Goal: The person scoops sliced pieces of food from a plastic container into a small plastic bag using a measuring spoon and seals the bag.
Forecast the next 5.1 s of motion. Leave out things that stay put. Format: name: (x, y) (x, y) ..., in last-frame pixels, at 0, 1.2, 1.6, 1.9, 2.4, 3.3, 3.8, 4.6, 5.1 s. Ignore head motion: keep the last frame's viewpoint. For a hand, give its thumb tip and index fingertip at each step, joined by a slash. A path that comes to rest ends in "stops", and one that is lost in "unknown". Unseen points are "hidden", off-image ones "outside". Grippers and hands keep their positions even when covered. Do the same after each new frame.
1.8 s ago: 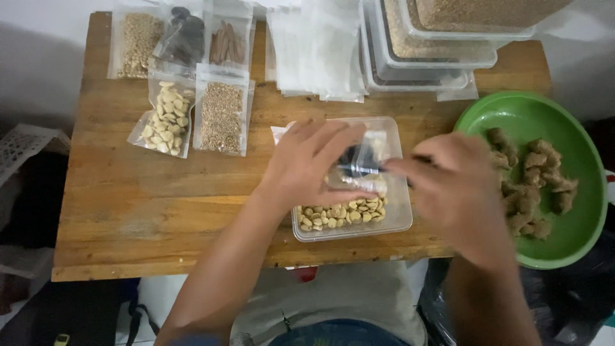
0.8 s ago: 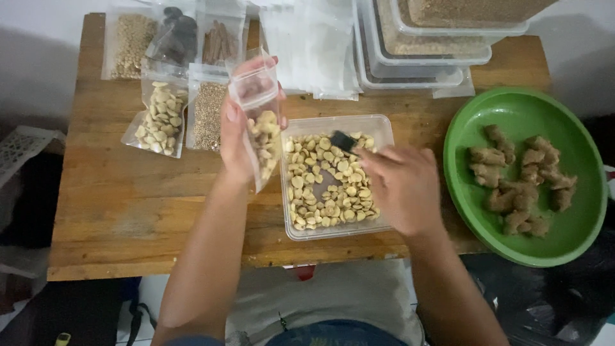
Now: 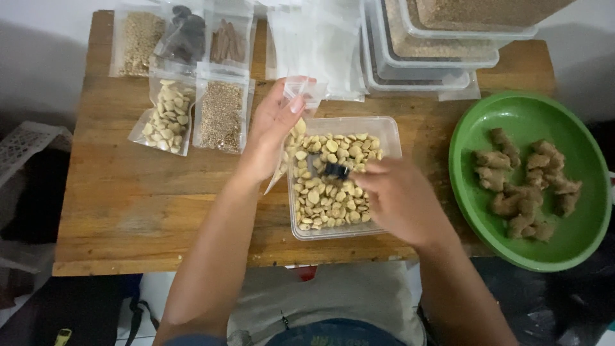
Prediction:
small clear zip bag of pale slices: (293, 130) (293, 132) (295, 132) (295, 132) (300, 122) (340, 140) (335, 134) (342, 157) (333, 142)
large black measuring spoon: (343, 173) (396, 192) (355, 208) (334, 202) (355, 192) (382, 131) (387, 124) (382, 148) (438, 137)
left hand: (302, 101)/(315, 80) (293, 104)/(306, 85) (297, 95)/(310, 86) (298, 97)/(311, 90) (311, 130)/(321, 85) (368, 163)/(345, 103) (360, 161)/(335, 101) (367, 182)/(353, 116) (353, 171)/(336, 97)
right hand: (369, 187)/(351, 185) (408, 208)/(408, 209) (367, 219)/(368, 231) (344, 208)/(351, 231) (375, 190)/(360, 205) (397, 152)/(387, 141) (411, 139)/(406, 140) (418, 148)/(405, 146) (469, 146)/(461, 144)

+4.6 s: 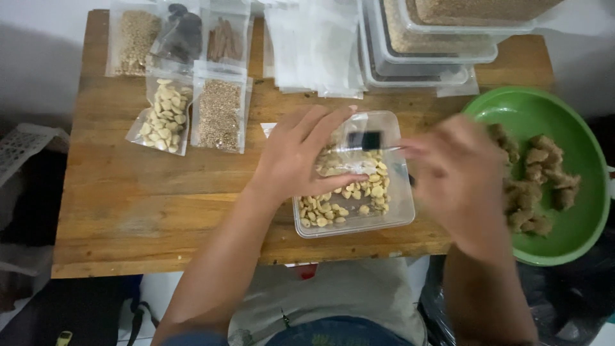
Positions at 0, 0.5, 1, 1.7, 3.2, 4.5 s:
small clear zip bag of pale slices: (341, 154) (332, 138) (305, 121) (311, 128) (331, 132) (332, 156)
large black measuring spoon: (381, 144) (436, 132) (353, 176) (331, 192) (372, 127) (364, 153)
left hand: (366, 178)/(351, 112) (352, 168)/(334, 94) (333, 135)/(295, 77) (340, 143)/(300, 80) (358, 151)/(338, 89) (358, 183)/(346, 123)
right hand: (417, 143)/(403, 141) (468, 140)/(460, 138) (363, 177)/(362, 180) (343, 200)/(354, 219) (384, 147)/(385, 140) (395, 145)/(390, 151)

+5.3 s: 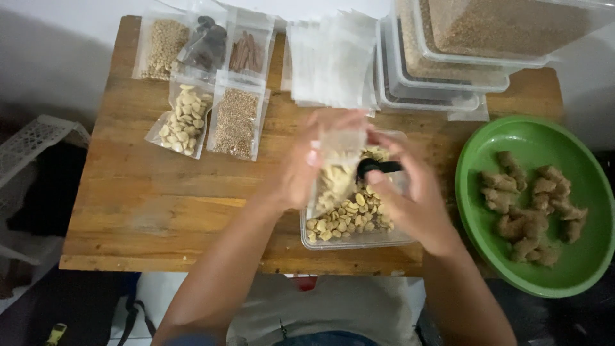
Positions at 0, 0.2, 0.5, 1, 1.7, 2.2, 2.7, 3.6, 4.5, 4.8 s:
small clear zip bag of pale slices: (335, 171) (350, 166) (352, 160) (358, 165) (362, 161) (356, 157) (348, 151) (348, 146) (344, 146) (360, 126)
left hand: (315, 125)/(371, 116) (340, 144)/(358, 110) (348, 144)/(355, 134) (361, 153)/(367, 138) (345, 140)/(346, 137) (331, 143)/(333, 136) (337, 137)/(334, 135) (326, 121)/(318, 125) (334, 130)/(329, 103) (371, 162)/(336, 138)
right hand: (365, 175)/(364, 136) (351, 162)/(354, 143) (372, 144)/(365, 142) (377, 150)/(372, 150) (388, 137)/(380, 146) (353, 161)/(359, 147) (347, 158)/(356, 157) (354, 159)/(354, 140) (344, 164)/(351, 143) (375, 145)/(369, 114)

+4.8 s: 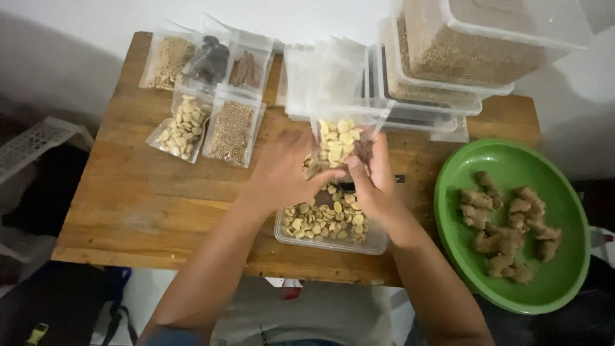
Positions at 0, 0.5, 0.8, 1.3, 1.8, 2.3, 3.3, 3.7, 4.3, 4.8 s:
small clear zip bag of pale slices: (341, 137) (127, 80) (166, 107) (173, 104) (181, 102) (182, 105) (189, 109) stops
large black measuring spoon: (370, 181) (370, 181) (370, 181) (370, 181) (370, 181) (370, 181) (370, 181) (359, 186) (400, 191) (408, 224)
left hand: (349, 171)/(319, 148) (151, 110)/(111, 102) (159, 120)/(143, 107) (181, 122)/(151, 113) (188, 118)/(157, 106) (191, 123)/(146, 100) (316, 265)/(280, 189) (303, 240)/(284, 188) (298, 239)/(288, 187) (304, 246)/(287, 188)
right hand: (352, 154)/(349, 127) (377, 224)/(381, 218) (383, 234)/(383, 219) (380, 230)/(375, 219) (379, 227)/(374, 219) (376, 228)/(372, 220) (387, 206)/(420, 171) (386, 195)/(397, 175) (415, 209)/(415, 208) (437, 249)/(436, 267)

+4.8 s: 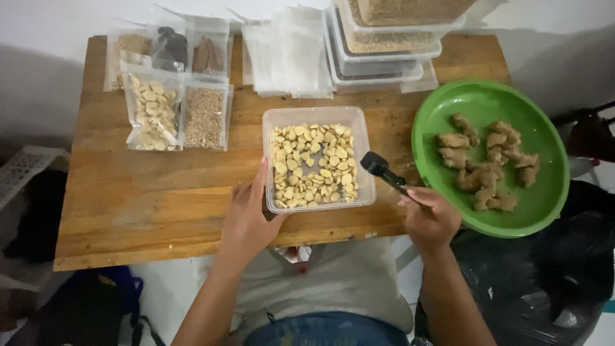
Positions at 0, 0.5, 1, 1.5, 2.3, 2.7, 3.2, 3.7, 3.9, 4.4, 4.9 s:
large black measuring spoon: (387, 174) (371, 182) (380, 179) (386, 131) (381, 135) stops
clear plastic container of pale slices: (318, 160) (318, 160) (318, 160) (318, 160) (335, 139) (316, 150) (310, 159) stops
clear plastic lid: hidden hidden hidden hidden (323, 180) (317, 249) (306, 175) (306, 163) (307, 164) (312, 157) (309, 155)
left hand: (291, 212)/(263, 159) (293, 212)/(263, 161) (286, 209)/(263, 160) (286, 209)/(264, 158) (296, 213)/(289, 191) (272, 262)/(268, 255) (257, 130)/(260, 118) (253, 118)/(259, 110) (250, 120)/(252, 115) (226, 116)/(225, 111) (274, 120)/(274, 114)
right hand: (413, 187)/(414, 204) (384, 199)/(390, 202) (399, 200)/(393, 194) (395, 141)/(397, 129) (383, 163)/(377, 138) (361, 167)/(355, 144) (364, 170)/(362, 148) (353, 170)/(357, 150) (356, 165)/(361, 135) (375, 150)/(366, 128) (351, 154)/(352, 131)

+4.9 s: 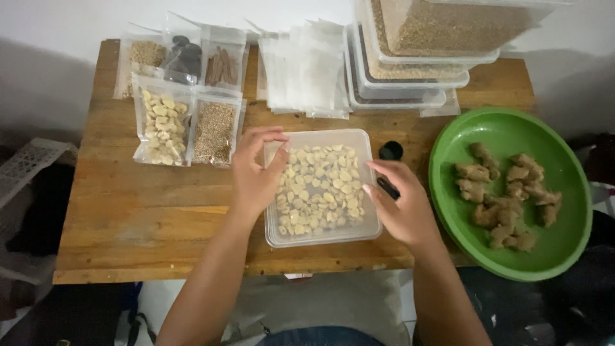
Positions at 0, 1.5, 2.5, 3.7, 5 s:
clear plastic container of pale slices: (320, 186) (320, 186) (320, 188) (551, 74) (602, 52)
clear plastic lid: (321, 186) (326, 183) (325, 184) (561, 68) (604, 48)
left hand: (287, 148)/(288, 142) (314, 156)/(306, 123) (306, 217)/(251, 180) (351, 224)/(350, 196) (351, 223)/(348, 194)
right hand: (365, 189)/(368, 163) (338, 160)/(346, 118) (355, 191)/(383, 162) outside/(607, 76) (517, 13)/outside

